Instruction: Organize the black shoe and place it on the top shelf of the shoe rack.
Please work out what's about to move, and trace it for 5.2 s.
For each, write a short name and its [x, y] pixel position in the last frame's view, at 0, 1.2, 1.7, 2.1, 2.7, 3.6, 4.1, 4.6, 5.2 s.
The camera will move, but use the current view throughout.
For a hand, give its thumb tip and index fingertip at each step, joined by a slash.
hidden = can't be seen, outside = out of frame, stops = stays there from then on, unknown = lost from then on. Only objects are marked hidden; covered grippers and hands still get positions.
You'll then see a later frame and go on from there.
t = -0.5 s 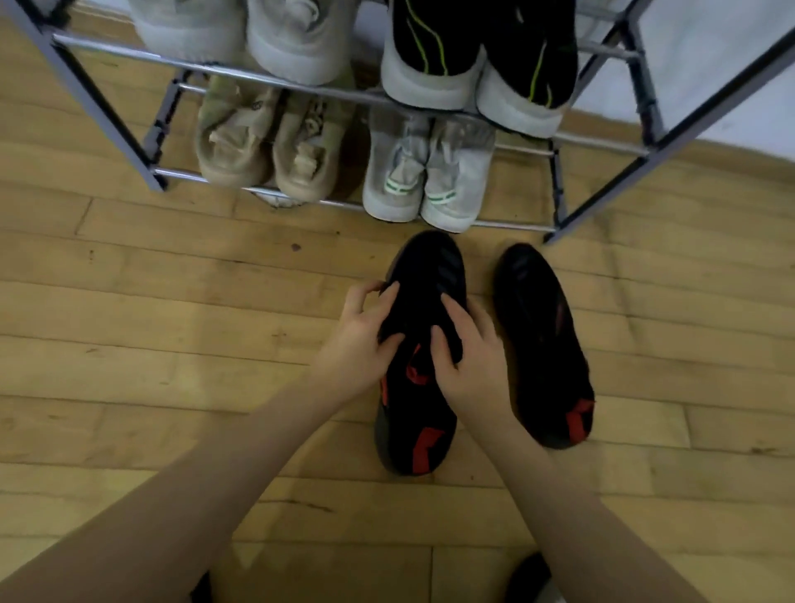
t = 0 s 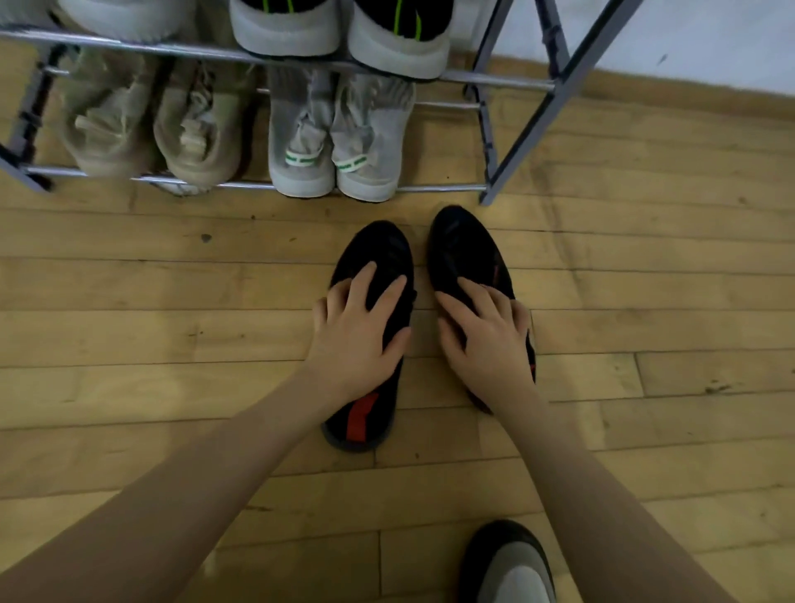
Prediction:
black sneaker with red accents: [369, 331] [328, 314] [333, 313] [459, 283] hidden hidden hidden hidden hidden
black sneaker with red accents: [479, 305] [439, 321] [444, 322] [604, 333] hidden hidden hidden hidden hidden
left hand: [407, 326]/[400, 271] [365, 398]/[363, 326] [359, 395]/[362, 341] [442, 386]/[471, 327] unknown
right hand: [443, 320]/[440, 297] [389, 380]/[410, 318] [398, 389]/[412, 340] [487, 376]/[526, 335] unknown

